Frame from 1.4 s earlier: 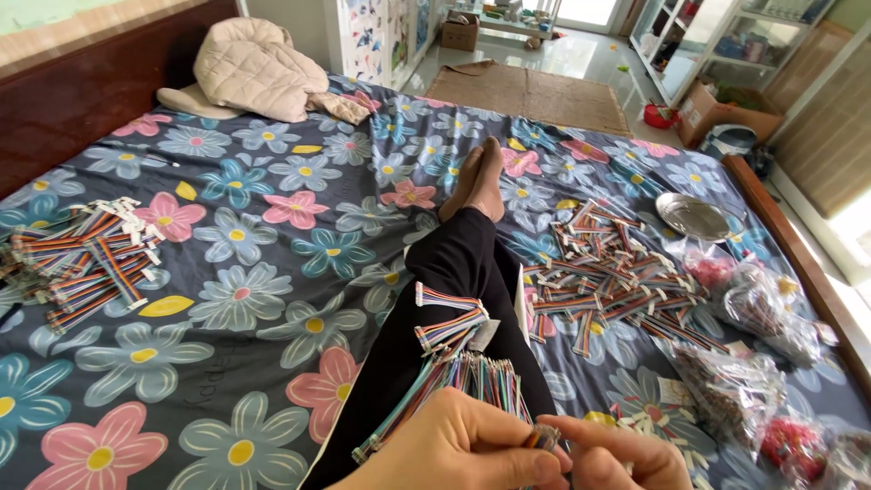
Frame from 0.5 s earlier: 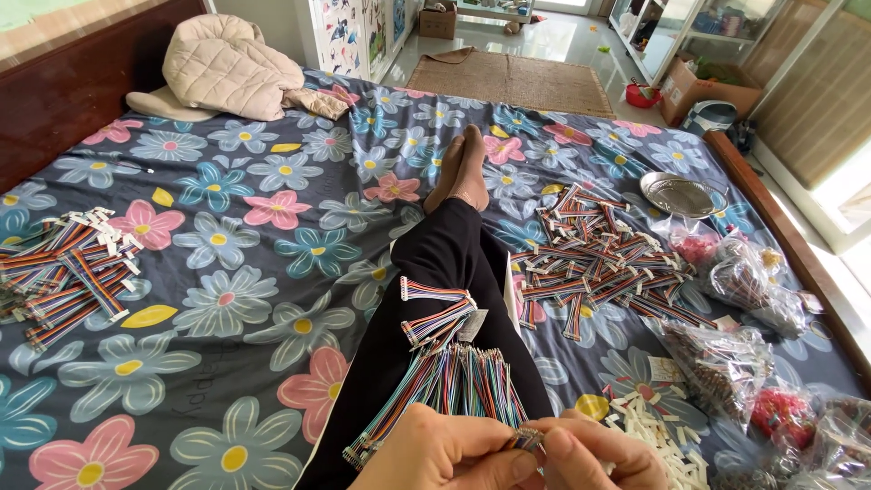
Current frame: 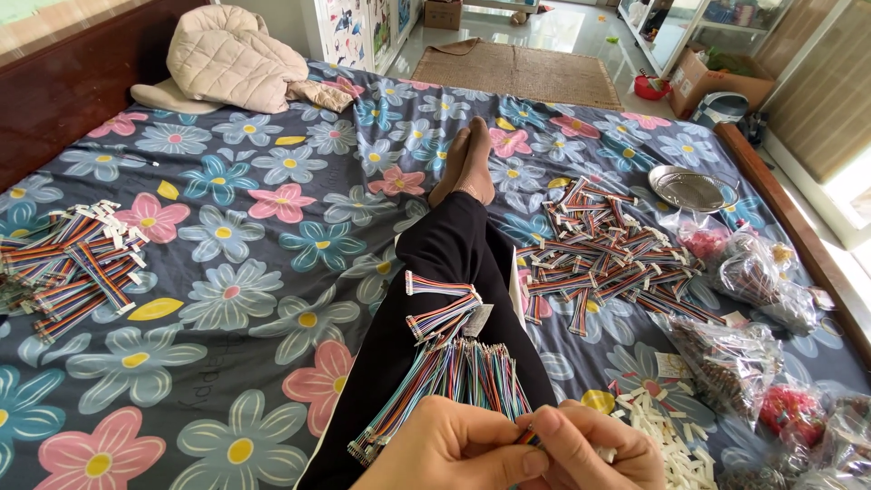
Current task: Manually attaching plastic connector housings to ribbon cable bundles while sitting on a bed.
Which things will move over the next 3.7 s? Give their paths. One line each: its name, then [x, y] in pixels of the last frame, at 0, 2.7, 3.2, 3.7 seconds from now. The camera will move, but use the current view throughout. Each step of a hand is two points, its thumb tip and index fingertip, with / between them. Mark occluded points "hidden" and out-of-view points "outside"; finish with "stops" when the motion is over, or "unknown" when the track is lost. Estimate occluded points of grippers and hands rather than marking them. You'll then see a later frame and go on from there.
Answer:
rainbow ribbon cable: [531, 441] outside stops
left hand: [543, 461]/[544, 482] [495, 486]/outside [492, 487]/outside [488, 486]/outside
right hand: [543, 420]/[518, 429] [532, 489]/[507, 458] unknown

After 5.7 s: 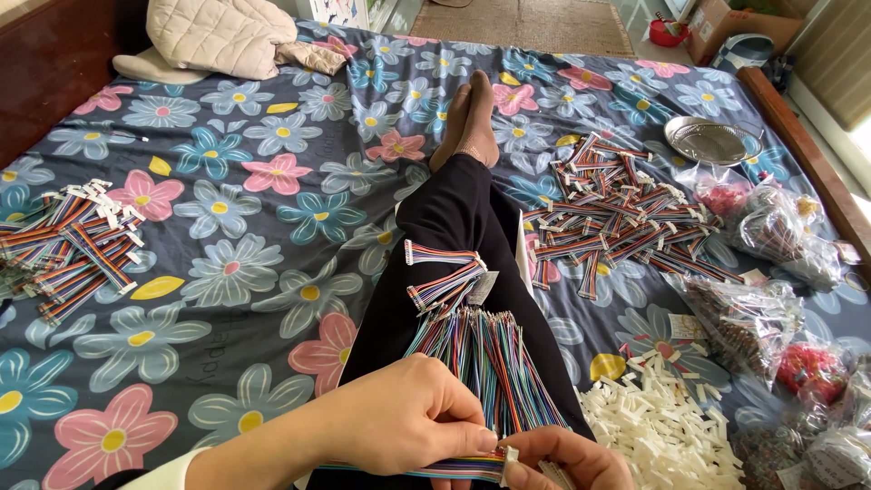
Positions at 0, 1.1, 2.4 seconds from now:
rainbow ribbon cable: [425, 468] [448, 459] [417, 450]
left hand: [494, 442]/[445, 465] [491, 461]/[450, 466] [484, 456]/[454, 461]

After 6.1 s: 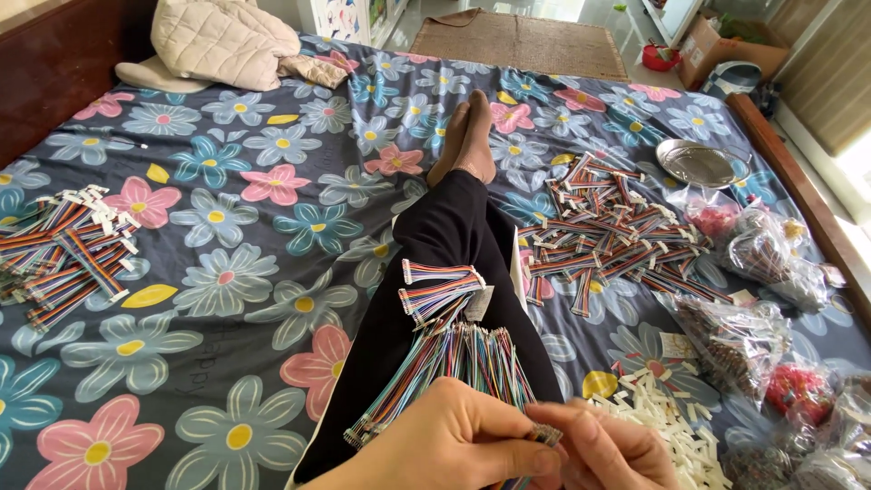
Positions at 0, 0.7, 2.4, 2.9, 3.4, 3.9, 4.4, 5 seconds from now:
rainbow ribbon cable: [539, 442] [543, 446] [509, 471] [467, 481] [424, 487] [407, 478] [402, 483] [401, 488]
white plastic connector housing: hidden hidden [508, 452] [488, 473] [512, 474] [510, 474] [507, 475] [499, 485]
left hand: [560, 458]/outside [576, 460]/outside [505, 476]/outside [489, 489]/outside [494, 483]/outside [495, 478]/outside [492, 479]/outside outside
right hand: [577, 418]/[526, 411] [558, 443]/[536, 438] [509, 463]/[498, 443] [488, 485]/[470, 458] [523, 483]/[505, 461] [519, 478]/[498, 460] [516, 476]/[497, 453] [506, 487]/[489, 466]

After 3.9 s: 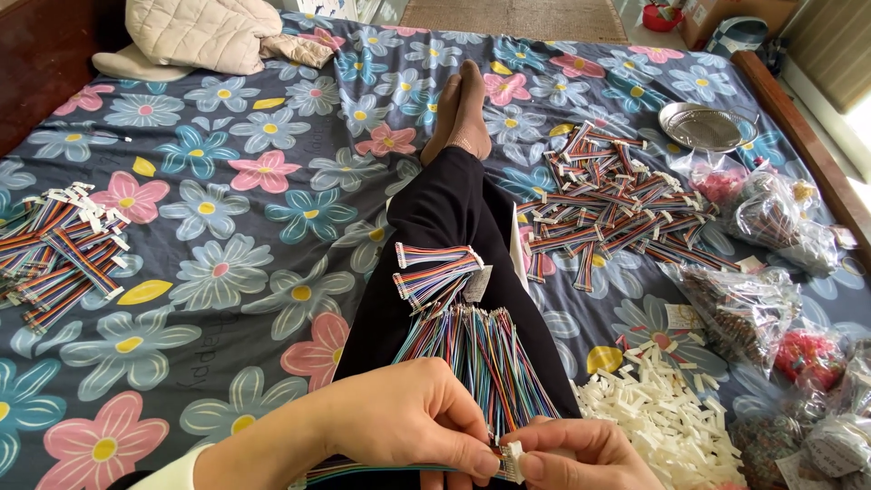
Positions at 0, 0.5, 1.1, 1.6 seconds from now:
rainbow ribbon cable: [408, 471] [404, 477] [404, 481] [420, 487]
left hand: [497, 472]/[482, 485] [495, 473]/[475, 487] [486, 484]/outside [485, 484]/outside

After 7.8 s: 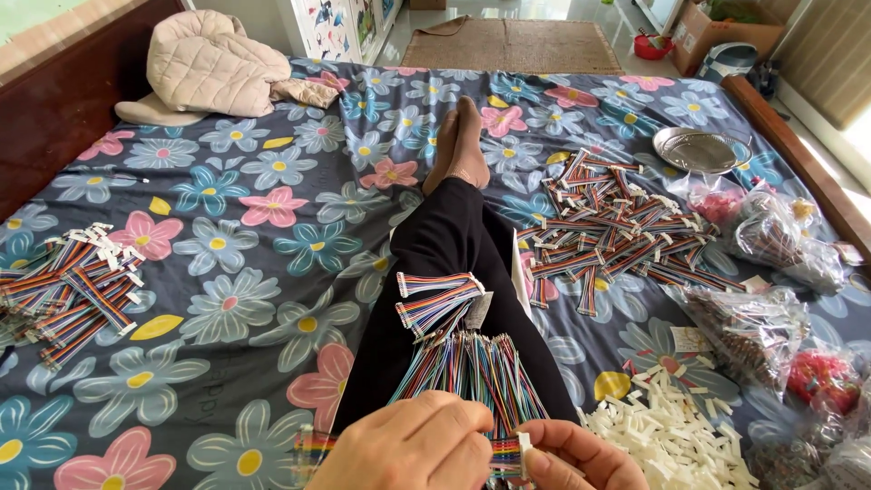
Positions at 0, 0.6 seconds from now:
left hand: [482, 434]/[468, 461] [484, 456]/[477, 444]

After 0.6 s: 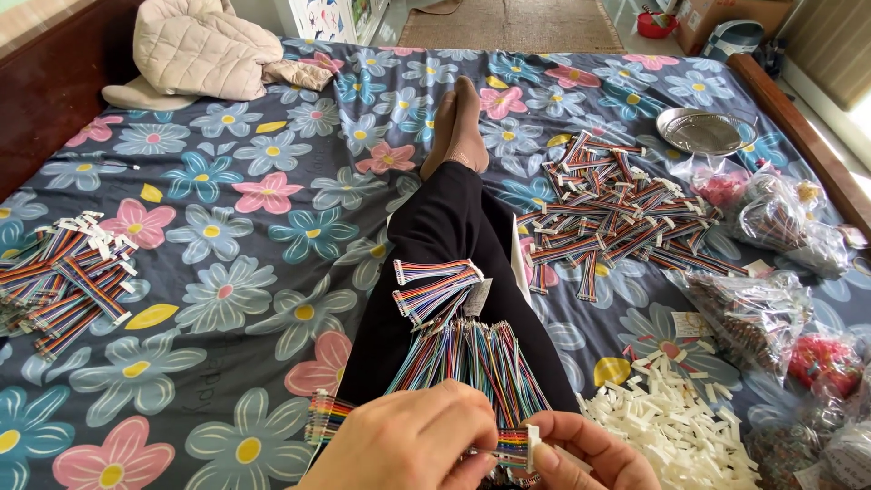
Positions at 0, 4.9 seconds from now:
left hand: [484, 450]/[476, 438] [521, 464]/[528, 483]
right hand: [534, 456]/[524, 427] [559, 427]/[516, 432]

